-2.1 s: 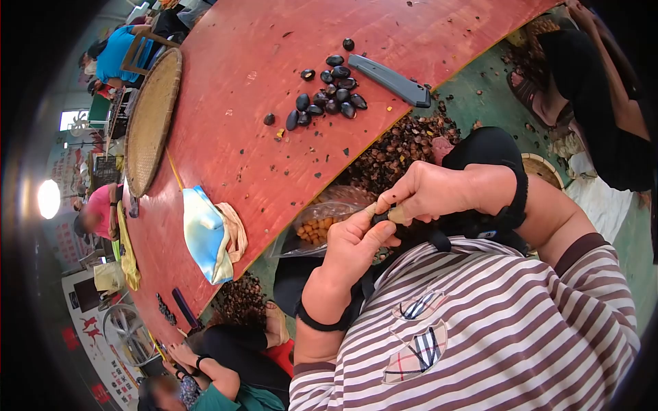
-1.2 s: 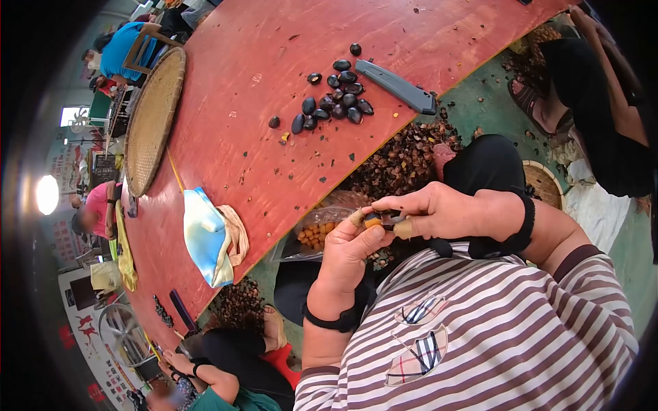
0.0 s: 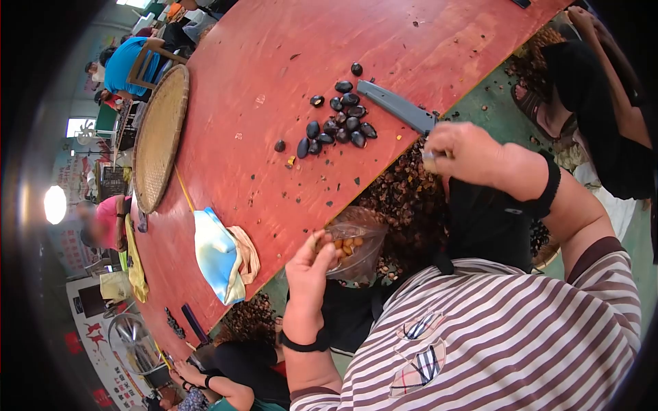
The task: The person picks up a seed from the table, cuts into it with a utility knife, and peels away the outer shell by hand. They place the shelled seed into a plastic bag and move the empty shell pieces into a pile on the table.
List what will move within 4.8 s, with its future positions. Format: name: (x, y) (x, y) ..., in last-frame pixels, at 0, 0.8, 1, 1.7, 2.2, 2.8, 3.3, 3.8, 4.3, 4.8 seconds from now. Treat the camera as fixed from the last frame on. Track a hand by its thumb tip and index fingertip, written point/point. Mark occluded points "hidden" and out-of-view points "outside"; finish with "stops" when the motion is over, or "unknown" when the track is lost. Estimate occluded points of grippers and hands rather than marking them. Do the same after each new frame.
gray utility knife: (397, 107) (396, 92) (400, 82) (375, 168) (350, 177) (354, 174) (378, 171) (404, 87) (400, 96) (400, 96)
dark seed with yellow kernel: (358, 139) (358, 145) (350, 164) (325, 187) (325, 186) (324, 184) (328, 184) (326, 180) (340, 205) (354, 216)
small wooden-handled peeling blade: (397, 166) (410, 102) (410, 92) (385, 136) (363, 177) (371, 174) (388, 171) (395, 181) (402, 193) (404, 203)
left hand: (331, 245)/(325, 231) (360, 154)/(349, 142) (351, 172)/(341, 161) (332, 193)/(324, 178) (328, 192)/(326, 179) (328, 194)/(322, 179) (328, 192)/(323, 178) (333, 187)/(327, 171) (348, 218)/(340, 194) (359, 226)/(353, 202)
right hand: (430, 165)/(434, 157) (420, 109)/(405, 86) (419, 96)/(414, 89) (385, 181)/(361, 165) (368, 176)/(344, 172) (378, 172)/(352, 167) (391, 175)/(372, 168) (394, 81)/(405, 72) (409, 208)/(375, 175) (420, 222)/(399, 181)

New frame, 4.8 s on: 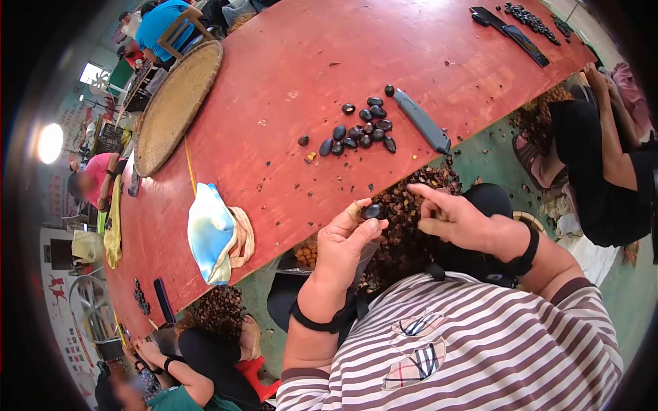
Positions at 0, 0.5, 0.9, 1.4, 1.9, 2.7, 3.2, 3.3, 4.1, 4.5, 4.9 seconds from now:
dark seed with yellow kernel: (372, 212) (376, 213) (379, 218) (382, 222) (381, 213) (396, 244) (392, 234) (393, 234) (395, 219) (394, 219) (386, 218)
small wooden-handled peeling blade: (414, 211) (414, 220) (397, 221) (399, 220) (391, 209) hidden hidden hidden (420, 227) (419, 227) (417, 208)
left hand: (373, 222)/(370, 201) (380, 224)/(376, 203) (384, 225)/(382, 204) (385, 225)/(382, 209) (385, 217)/(382, 202) (405, 251)/(407, 240) (400, 241)/(402, 225) (403, 240)/(405, 228) (399, 227)/(401, 215) (396, 225)/(399, 215) (382, 219)/(385, 205)
right hand: (425, 230)/(412, 192) (421, 228)/(407, 204) (399, 231)/(380, 206) (397, 227)/(383, 213) (391, 218)/(381, 206) (413, 245)/(399, 238) (406, 238)/(394, 236) (408, 237)/(396, 234) (415, 224)/(394, 213) (411, 219)/(392, 210) (422, 218)/(414, 203)

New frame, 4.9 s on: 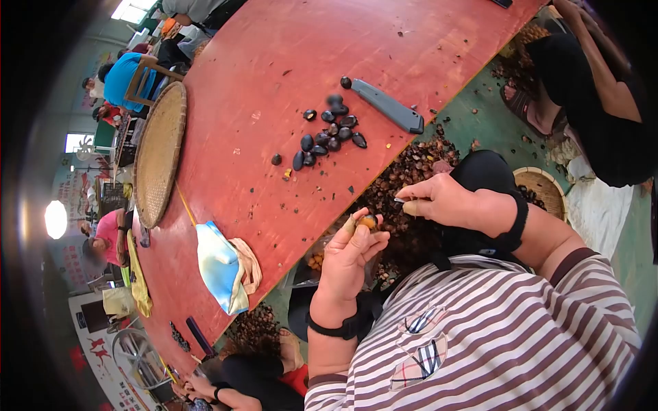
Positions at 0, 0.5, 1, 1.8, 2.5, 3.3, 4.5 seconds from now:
dark seed with yellow kernel: (368, 222) (373, 220) (379, 219) (381, 217) (395, 246) (406, 246) (411, 255)
small wooden-handled peeling blade: (402, 200) (390, 219) hidden hidden hidden hidden hidden
left hand: (362, 225)/(365, 207) (369, 227)/(372, 210) (376, 224)/(383, 214) (380, 222)/(387, 212) (402, 255)/(406, 236) (406, 250)/(413, 242) (424, 267)/(426, 265)
right hand: (408, 210)/(398, 196) (392, 232)/(374, 210) (395, 225)/(377, 206) (396, 222)/(381, 207) (418, 246)/(403, 245) (417, 247)/(401, 247) (427, 258)/(410, 257)

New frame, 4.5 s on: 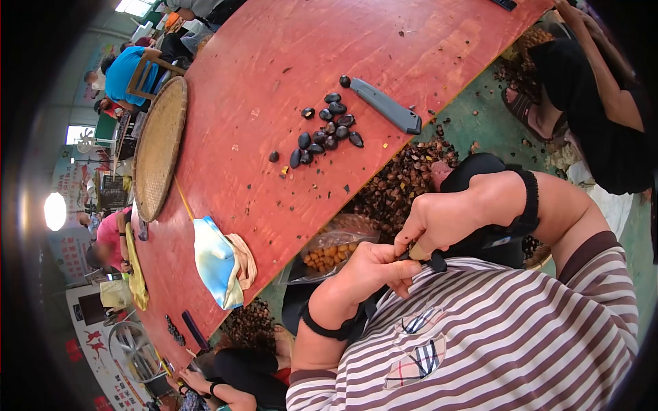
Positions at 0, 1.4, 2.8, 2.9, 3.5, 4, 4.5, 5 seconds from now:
dark seed with yellow kernel: (404, 256) (378, 222) (376, 215) (377, 215) (380, 214) (380, 217) hidden hidden
small wooden-handled peeling blade: hidden (391, 228) (391, 217) (387, 214) (389, 211) (408, 198) (424, 186) (403, 126)
left hand: (417, 269)/(419, 266) (389, 231)/(383, 213) (373, 224)/(371, 206) (375, 221)/(373, 203) (383, 219)/(375, 199) (383, 222)/(377, 200) (326, 261)/(321, 248) (351, 154)/(346, 142)
right hand: (419, 259)/(403, 257) (395, 236)/(380, 223) (398, 229)/(380, 201) (397, 226)/(381, 200) (393, 220)/(381, 203) (393, 214)/(382, 205) (426, 199)/(424, 185) (400, 135)/(395, 120)

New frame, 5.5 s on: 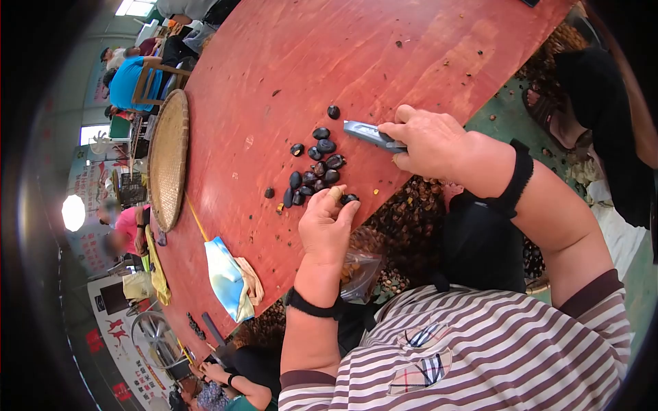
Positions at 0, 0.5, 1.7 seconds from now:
gray utility knife: (380, 138) (380, 126) (337, 225)
dark oval seed: (349, 199) (335, 216) (314, 231)
small wooden-handled peeling blade: (397, 147) (390, 130) (349, 231)
left hand: (352, 206)/(342, 189) (343, 224)/(335, 211) (320, 237)/(315, 224)
right hand: (404, 156)/(389, 131) (400, 138)/(392, 124) (353, 228)/(339, 221)

